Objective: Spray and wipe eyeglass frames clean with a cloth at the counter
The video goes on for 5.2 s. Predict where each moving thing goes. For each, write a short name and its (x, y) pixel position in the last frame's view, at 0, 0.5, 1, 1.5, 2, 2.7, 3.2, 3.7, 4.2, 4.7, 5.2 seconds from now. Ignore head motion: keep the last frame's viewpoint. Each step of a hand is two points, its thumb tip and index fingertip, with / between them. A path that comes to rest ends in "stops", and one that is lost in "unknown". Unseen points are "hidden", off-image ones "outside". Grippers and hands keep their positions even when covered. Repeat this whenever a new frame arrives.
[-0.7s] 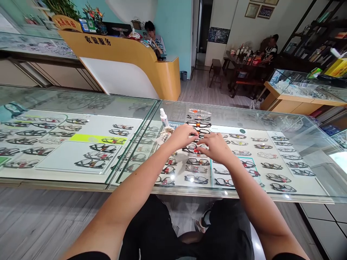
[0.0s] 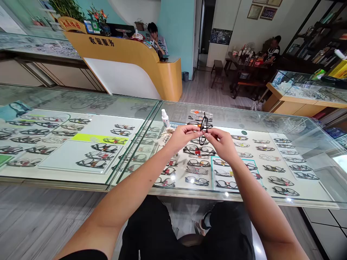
round black eyeglasses: (203, 129) (201, 126) (200, 126) (207, 130) (189, 114) (205, 125) (206, 126) (213, 122) (213, 123) (222, 123) (209, 131)
small white spray bottle: (165, 118) (165, 118) (165, 118) (165, 118) (165, 118) (165, 118) (165, 118) (163, 116) (164, 118) (174, 121) (185, 131)
left hand: (206, 134)/(201, 133) (201, 130)/(196, 130) (201, 130)/(196, 131) (204, 132)/(200, 132) (191, 119)/(188, 120) (205, 133)/(202, 133) (204, 132)/(205, 132) (171, 116)/(163, 109) (171, 116)/(169, 114) (164, 103)/(180, 121) (185, 119)/(189, 137)
right hand: (205, 134)/(204, 138) (215, 127)/(213, 128) (221, 124)/(220, 123) (211, 129)/(212, 131) (216, 128)/(219, 133) (199, 138)/(198, 126) (202, 136)/(200, 126) (209, 132)/(205, 132) (210, 131)/(206, 132) (222, 127)/(213, 124) (208, 134)/(200, 136)

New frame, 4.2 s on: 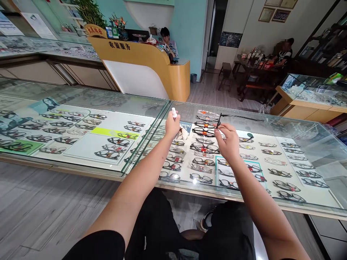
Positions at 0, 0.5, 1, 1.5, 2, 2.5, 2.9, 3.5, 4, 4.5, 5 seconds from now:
round black eyeglasses: (220, 122) (228, 122) (216, 128) (210, 132) (219, 126) (226, 123) stops
small white spray bottle: (175, 116) (187, 117) (196, 126) (200, 128) (204, 134) (172, 108) (168, 113) stops
beige cleaning cloth: (182, 133) (182, 133) (182, 133) (182, 133) (182, 133) (182, 133) (182, 133) (182, 133) (181, 131) (182, 129) (188, 123)
left hand: (180, 115)/(178, 113) (177, 102)/(189, 119) (194, 117)/(197, 134) (204, 124)/(200, 136) (213, 134)/(200, 142) (177, 112)/(175, 111) (173, 117)/(172, 116) (168, 112)/(165, 106) (181, 136)/(183, 129) (179, 123)/(177, 127) (188, 114)/(186, 115)
right hand: (216, 130)/(212, 131) (228, 126)/(219, 123) (215, 131)/(207, 133) (210, 135)/(202, 139) (220, 127)/(210, 129) (228, 124)/(218, 125) stops

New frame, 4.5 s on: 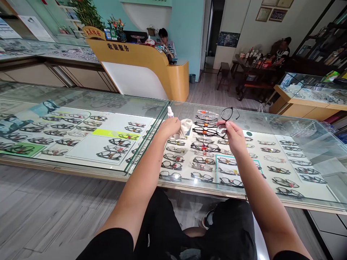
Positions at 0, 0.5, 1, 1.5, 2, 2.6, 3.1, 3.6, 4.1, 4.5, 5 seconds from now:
round black eyeglasses: (225, 122) (225, 122) (217, 128) (227, 128) (223, 133) (229, 133) (230, 135) (228, 133) (220, 133) (225, 128) (226, 125)
beige cleaning cloth: (184, 128) (190, 122) (202, 127) (202, 143) (203, 149) (201, 148) (202, 147) (201, 152) (207, 143) (203, 131) (202, 131)
left hand: (180, 123)/(177, 127) (188, 113)/(186, 115) (203, 124)/(204, 126) (197, 131)/(200, 125) (205, 146)/(200, 152) (207, 148)/(205, 153) (208, 139)/(200, 143) (208, 151)/(200, 156) (207, 141)/(208, 147) (201, 121)/(205, 126) (209, 130)/(201, 127)
right hand: (226, 122)/(218, 124) (225, 123)/(217, 125) (220, 130)/(210, 133) (231, 129)/(222, 136) (228, 136)/(219, 143) (235, 136)/(226, 143) (236, 138)/(228, 146) (234, 134)/(224, 143) (225, 132)/(218, 140) (227, 127)/(220, 133) (230, 125)/(221, 130)

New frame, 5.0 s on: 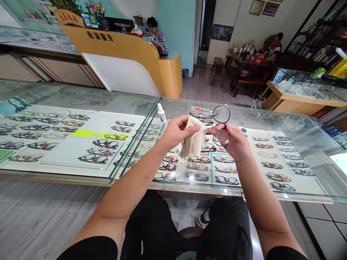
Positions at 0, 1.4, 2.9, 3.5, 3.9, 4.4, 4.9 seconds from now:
round black eyeglasses: (221, 125) (215, 128) (202, 138) (200, 137) (200, 137) (202, 133) (201, 134)
beige cleaning cloth: (194, 136) (184, 128) (196, 130) (206, 129) (203, 131) (203, 125) (202, 125)
left hand: (203, 130)/(194, 126) (195, 119)/(192, 122) (201, 128)/(198, 138) (202, 130)/(192, 137) (205, 131)/(197, 136) (197, 120)/(196, 130) (203, 129)/(199, 132)
right hand: (226, 124)/(216, 130) (218, 128)/(210, 136) (203, 141)/(195, 149) (202, 139)/(195, 148) (200, 141)/(192, 145) (204, 134)/(196, 139) (203, 135)/(195, 141)

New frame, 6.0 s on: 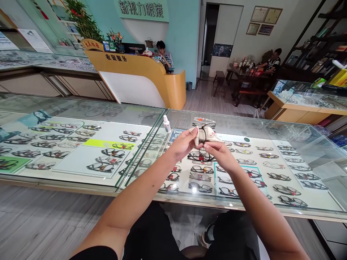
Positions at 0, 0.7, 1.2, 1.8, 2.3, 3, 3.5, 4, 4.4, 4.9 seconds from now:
round black eyeglasses: (203, 144) (214, 141) (214, 145) (174, 115) (181, 113) (211, 141) (211, 139) (208, 140) (211, 137) (219, 132)
beige cleaning cloth: (205, 135) (197, 122) (202, 127) (187, 120) (192, 126) (210, 157) (214, 158) (213, 157) (211, 151) (206, 141)
left hand: (200, 127)/(201, 137) (203, 143)/(209, 125) (203, 141)/(217, 134) (182, 120)/(183, 127) (187, 120)/(188, 126) (218, 151)/(198, 155) (215, 145)/(205, 154) (219, 155)/(212, 151) (215, 145)/(213, 143) (206, 134)/(207, 137)
right hand: (203, 145)/(197, 150) (217, 138)/(209, 141) (215, 141)/(206, 148) (208, 146)/(209, 150) (203, 159)/(203, 162) (212, 141)/(209, 144) (212, 140)/(208, 140) (210, 140)/(206, 141) (212, 138)/(208, 139) (222, 133)/(218, 134)

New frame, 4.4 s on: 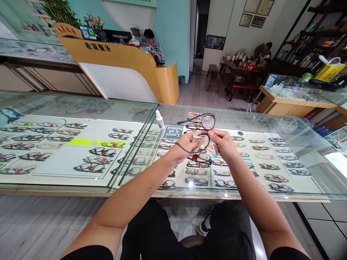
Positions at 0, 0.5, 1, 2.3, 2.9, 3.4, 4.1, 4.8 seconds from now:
round black eyeglasses: (205, 132) (214, 127) (204, 138) (201, 142) (202, 140) (201, 143) (197, 139) (194, 144)
beige cleaning cloth: (206, 146) (201, 136) (199, 129) (199, 134) (201, 132) (204, 133) (198, 130) (195, 134)
left hand: (210, 140)/(208, 137) (200, 129)/(201, 132) (198, 128)/(199, 130) (200, 128)/(201, 131) (203, 133)/(200, 140) (204, 136)/(200, 140) (198, 126)/(192, 136) (202, 130)/(199, 138)
right hand: (207, 132)/(203, 134) (217, 127)/(213, 128) (207, 136)/(203, 140) (201, 138)/(201, 144) (204, 138)/(203, 142) (201, 140)/(199, 141) (204, 136)/(201, 141) (208, 145)/(199, 145)

